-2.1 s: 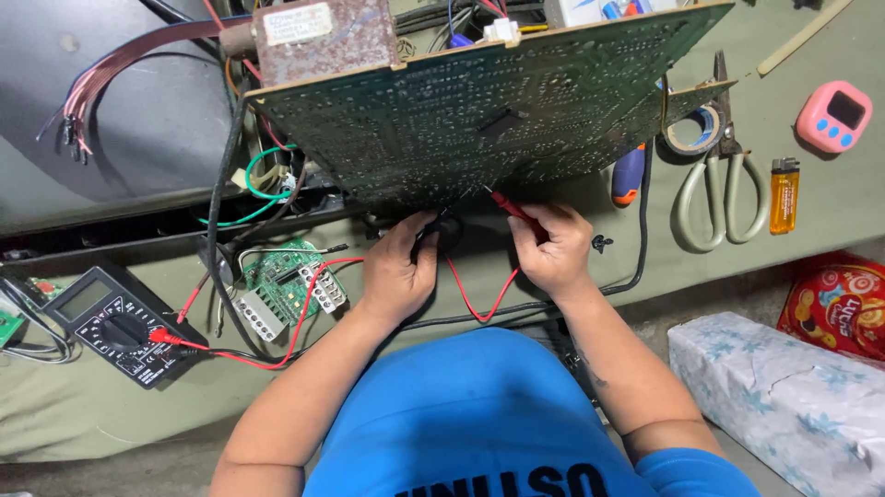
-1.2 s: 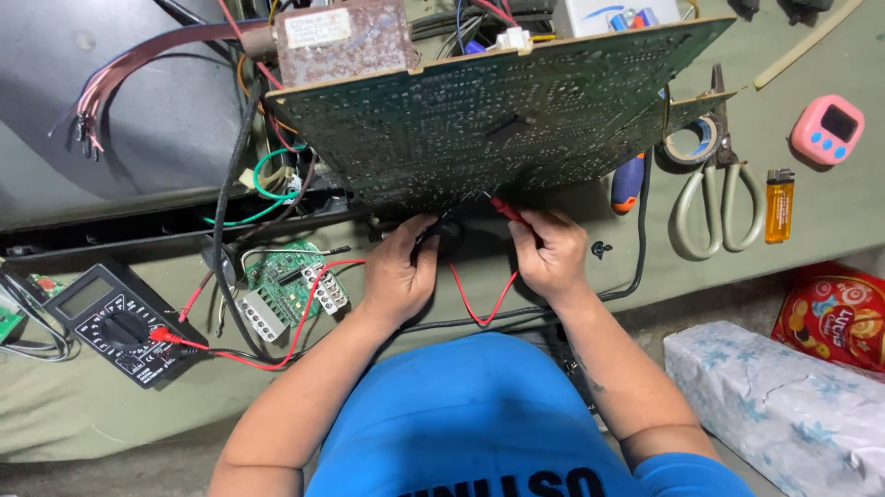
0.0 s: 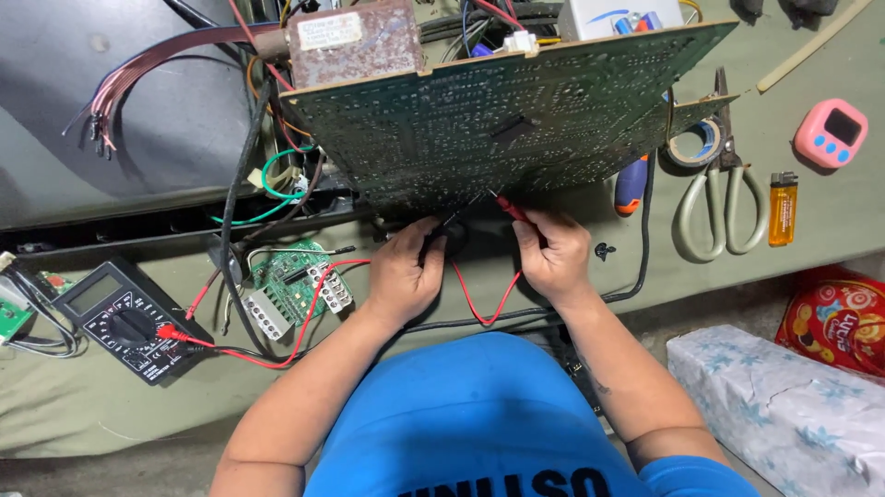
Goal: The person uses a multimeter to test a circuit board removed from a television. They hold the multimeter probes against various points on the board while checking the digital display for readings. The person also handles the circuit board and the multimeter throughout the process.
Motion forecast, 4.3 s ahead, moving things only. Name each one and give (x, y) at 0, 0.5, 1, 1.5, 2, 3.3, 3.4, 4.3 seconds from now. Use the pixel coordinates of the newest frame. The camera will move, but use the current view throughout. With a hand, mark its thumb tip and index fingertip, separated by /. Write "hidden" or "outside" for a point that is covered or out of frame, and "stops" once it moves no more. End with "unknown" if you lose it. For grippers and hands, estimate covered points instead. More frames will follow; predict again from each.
red multimeter probe: (516, 214) (516, 214) (514, 213) (520, 206) (515, 203) (512, 198) (505, 199) (514, 187)
right hand: (522, 220)/(518, 225) (522, 216)/(516, 223) (522, 217)/(519, 225) (527, 217)/(524, 224) (523, 216)/(523, 214) (516, 215)/(517, 204) (512, 216)/(512, 201) (519, 206)/(519, 185)

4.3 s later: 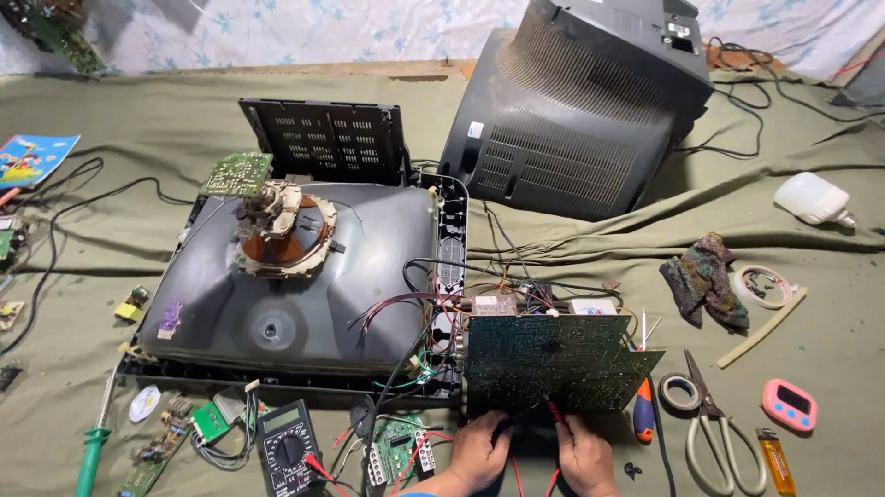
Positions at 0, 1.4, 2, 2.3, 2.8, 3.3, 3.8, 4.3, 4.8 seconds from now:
red multimeter probe: (556, 413) (555, 420) (557, 421) (553, 420) (553, 421) (552, 420) (553, 422) (537, 411) (533, 367)
right hand: (560, 427)/(560, 413) (551, 434)/(562, 433) (556, 429)/(563, 438) (551, 425)/(557, 432) (552, 426)/(557, 436) (552, 423)/(557, 435) (554, 429)/(558, 437) (528, 417)/(522, 404) (536, 386)/(528, 384)

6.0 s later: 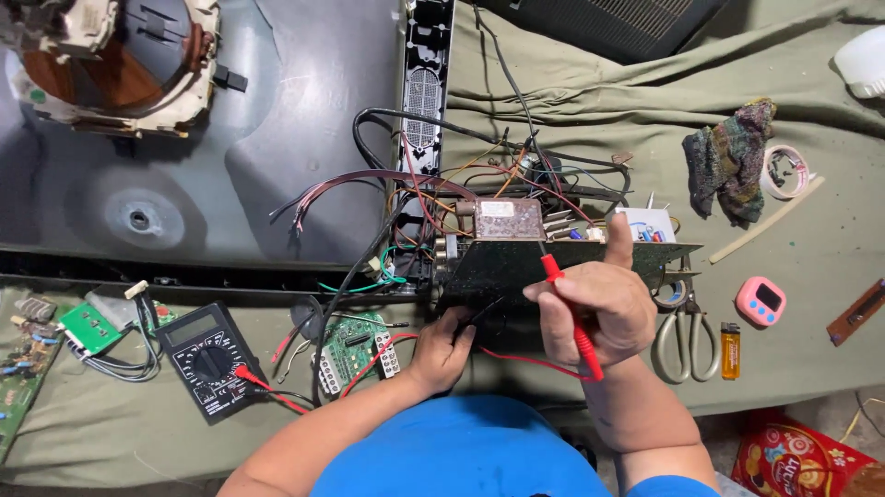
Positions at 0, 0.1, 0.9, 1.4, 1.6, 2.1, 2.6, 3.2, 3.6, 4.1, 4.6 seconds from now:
red multimeter probe: (570, 312) (577, 306) (598, 317) (584, 312) (590, 311) (431, 370) (300, 418) (253, 387) (252, 388) (250, 388) (436, 374)
black multimeter probe: (467, 322) (468, 320) (483, 343) (480, 339) (478, 341) hidden hidden hidden hidden hidden hidden
large green TV circuit board: (553, 283) (554, 282) (555, 278) (546, 278) (543, 274) (543, 265) stops
left hand: (469, 323)/(472, 319) (468, 323)/(471, 319) (478, 349)/(489, 332) (475, 346)/(483, 333) (483, 346)/(489, 332) (285, 376)/(282, 389) (219, 356)/(202, 365) (218, 352)/(200, 356) (214, 351)/(204, 350) (212, 353)/(205, 348) (206, 355)/(196, 349)
right hand: (543, 293)/(552, 294) (548, 290)/(559, 292) (570, 280)/(581, 290) (552, 284)/(562, 285) (572, 277)/(570, 284) (617, 296)/(600, 288) (268, 428)/(269, 419) (234, 395)/(232, 384) (236, 392)/(235, 378) (233, 407)/(234, 389) (433, 434)/(409, 374)

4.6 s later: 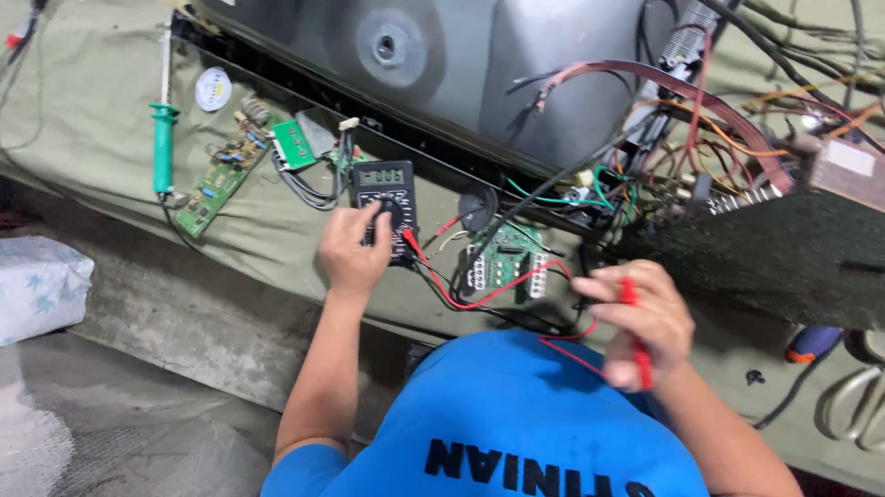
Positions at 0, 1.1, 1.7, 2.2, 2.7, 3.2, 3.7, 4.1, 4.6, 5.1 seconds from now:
red multimeter probe: (635, 329) (824, 364) (852, 335) (790, 347) (698, 316) (677, 286) (667, 281) (665, 267) stops
black multimeter probe: hidden hidden (633, 303) (653, 263) (621, 247) (606, 248) stops
large green TV circuit board: (767, 255) (767, 255) (820, 257) (827, 262) stops
left hand: (383, 212)/(377, 203) (603, 315)/(608, 293) (613, 305)/(624, 291) (625, 267)/(643, 251) (615, 253)/(620, 244) (599, 256)/(601, 244) (590, 254)/(593, 244) stops
right hand: (615, 386)/(593, 314) (843, 360)/(832, 354) (858, 313)/(855, 325) (777, 361)/(773, 334) (690, 346)/(679, 314) (667, 293)/(689, 278) (663, 285)/(671, 284) (660, 269)/(668, 268) stops

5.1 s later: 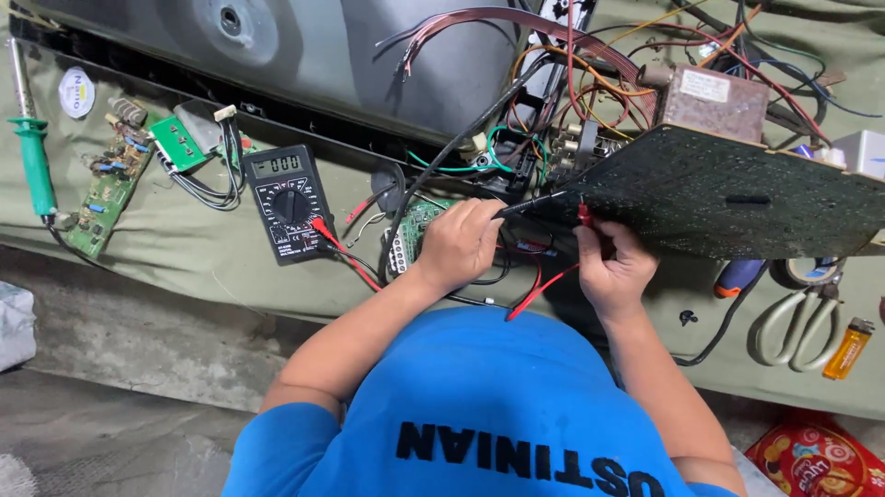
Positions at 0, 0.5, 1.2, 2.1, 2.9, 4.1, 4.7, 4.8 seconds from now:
red multimeter probe: (586, 220) (592, 221) (590, 224) (577, 227) (592, 229) (610, 241) (600, 239) (600, 239)
black multimeter probe: (512, 210) (513, 209) (515, 209) (523, 215) (525, 215) (528, 217) (538, 217) (540, 217)
left hand: (502, 221)/(504, 204) (501, 220)/(505, 205) (502, 222)/(511, 206) (510, 224)/(515, 210) (512, 225)/(517, 208) (518, 227)/(512, 220) (534, 228)/(530, 213) (534, 228)/(531, 212)
right hand: (582, 225)/(589, 227) (589, 227)/(595, 232) (588, 229)/(591, 235) (579, 235)/(584, 236) (591, 238)/(591, 243) (611, 243)/(612, 246) (599, 244)/(603, 246) (601, 248)/(602, 250)

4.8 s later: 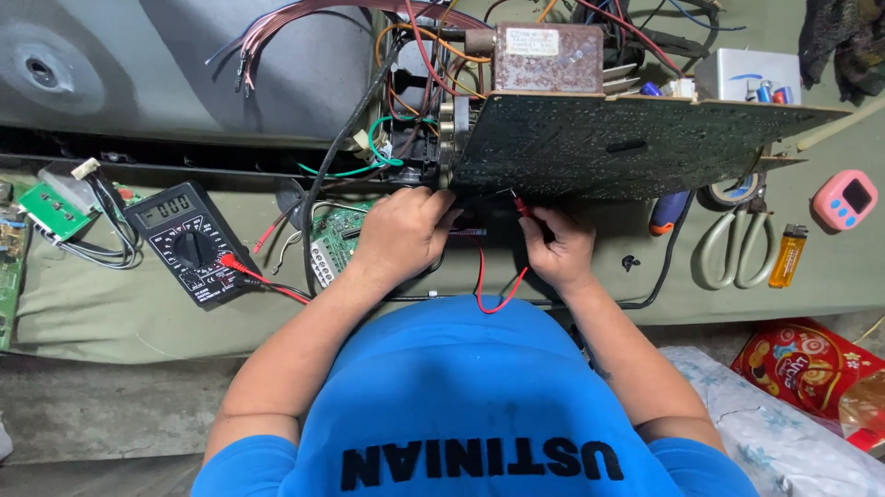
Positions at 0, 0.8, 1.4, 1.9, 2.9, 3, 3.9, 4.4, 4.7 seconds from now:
left hand: (453, 216)/(448, 201) (453, 215)/(450, 201) (447, 219)/(447, 205) (447, 217)/(452, 198) (450, 216)/(450, 199) (451, 217)/(449, 201) (446, 224)/(441, 215) (453, 220)/(451, 205) (442, 234)/(444, 214)
right hand: (528, 219)/(529, 220) (531, 212)/(533, 214) (537, 213)/(542, 220) (531, 208)/(537, 217) (529, 215)/(534, 222) (529, 213)/(533, 221) (532, 218)/(530, 216) (538, 212)/(535, 225) (534, 225)/(536, 239)

